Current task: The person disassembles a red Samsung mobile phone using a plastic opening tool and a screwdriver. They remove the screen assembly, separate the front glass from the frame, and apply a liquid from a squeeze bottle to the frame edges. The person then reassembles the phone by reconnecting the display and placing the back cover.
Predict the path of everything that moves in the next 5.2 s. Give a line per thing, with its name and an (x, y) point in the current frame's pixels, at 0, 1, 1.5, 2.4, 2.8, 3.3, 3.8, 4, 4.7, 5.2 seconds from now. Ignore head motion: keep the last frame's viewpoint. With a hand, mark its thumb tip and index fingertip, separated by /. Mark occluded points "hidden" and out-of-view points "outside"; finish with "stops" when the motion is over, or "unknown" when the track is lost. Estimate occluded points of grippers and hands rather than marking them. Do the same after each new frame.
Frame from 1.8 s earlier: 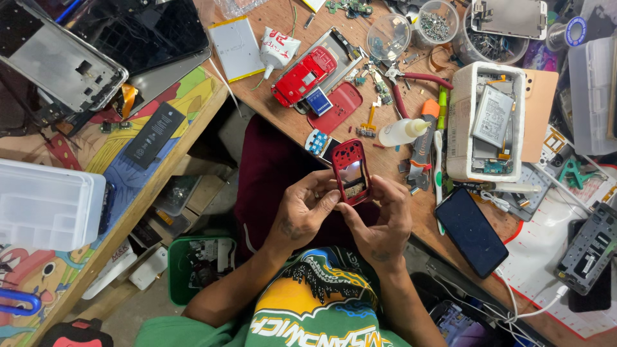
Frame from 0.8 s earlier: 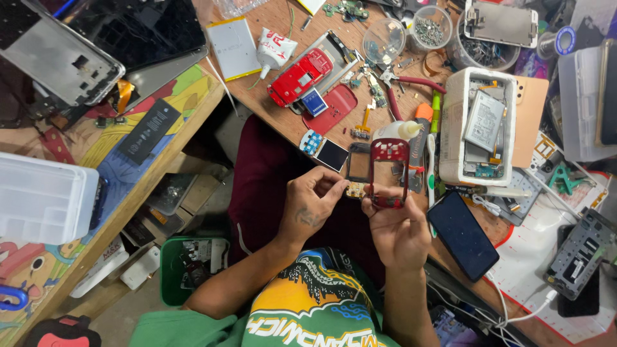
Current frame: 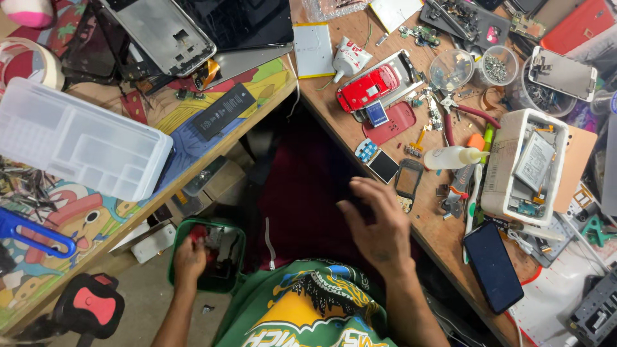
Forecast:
small LCD screen with blue keypad board: (377, 161) (376, 167) (376, 196) (377, 189) (376, 189) (373, 196) (368, 222) (371, 224) (373, 219) (386, 211)
left hand: (207, 228)/(200, 229) (249, 205)/(248, 200) (350, 188)/(350, 197) (362, 219)/(359, 213) (368, 225)/(362, 218) (364, 226)/(360, 216) (374, 193)/(373, 192) (376, 197)/(379, 191) (370, 172)/(376, 172) (377, 212)/(384, 177)
right hand: (340, 205)/(354, 184) (374, 188)/(396, 166) (379, 212)/(397, 171) (386, 210)/(380, 180) (389, 210)/(377, 176) (382, 214)/(374, 183) (383, 228)/(376, 199) (386, 228)/(383, 197) (394, 222)/(388, 191) (401, 217)/(395, 191)

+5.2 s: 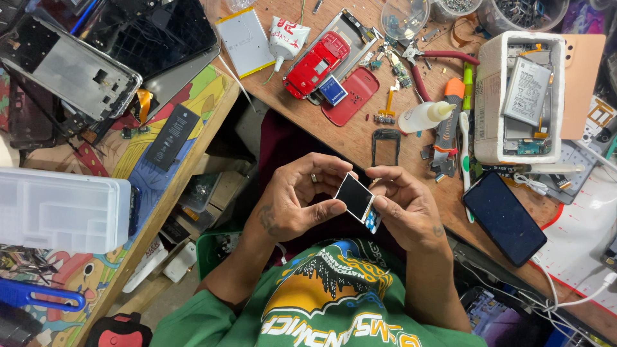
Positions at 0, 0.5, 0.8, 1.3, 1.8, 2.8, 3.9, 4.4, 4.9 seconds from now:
small LCD screen with blue keypad board: (358, 201) (422, 175) (409, 168) (393, 163) (391, 164) (372, 170) (356, 175) stops
black phone front panel: (386, 150) (386, 150) (381, 161) (374, 162) (373, 167) (357, 174) (344, 163) (347, 161) (353, 162)
left hand: (342, 208)/(347, 168) (362, 176)/(360, 178) (373, 181)/(370, 185) (360, 179)/(363, 183) (360, 196)/(356, 198) (354, 184)/(354, 175) (353, 196)/(348, 170) stops
right hand: (379, 202)/(370, 174) (430, 194)/(444, 170) (412, 188)/(430, 162) (398, 180)/(413, 158) (396, 183)/(413, 157) (379, 189)/(391, 170) (365, 195)/(371, 191) (360, 201)/(359, 194) (362, 202)/(360, 194)

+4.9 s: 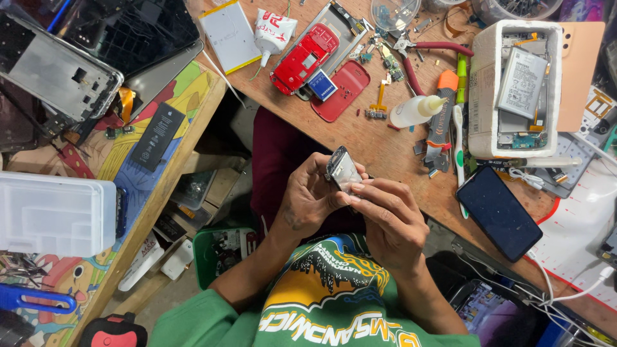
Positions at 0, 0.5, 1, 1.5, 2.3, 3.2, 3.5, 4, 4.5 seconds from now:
black phone front panel: (337, 165) (341, 170) (339, 172) (338, 175) (337, 177) (344, 175) (345, 176) (338, 165) (346, 171)
left hand: (344, 197)/(344, 170) (348, 204)/(347, 173) (335, 194)/(334, 168) (332, 196)/(329, 166) (329, 196)/(329, 168) (336, 187)/(329, 183) (335, 182)/(327, 174) (326, 173)/(329, 168) (332, 177)/(335, 168)
right hand: (354, 202)/(351, 194) (361, 204)/(355, 196) (360, 210)/(367, 193) (366, 205)/(372, 184) (367, 204)/(373, 180) (369, 204)/(383, 185) (364, 202)/(376, 192) (344, 207)/(367, 186) (352, 198)/(356, 185)

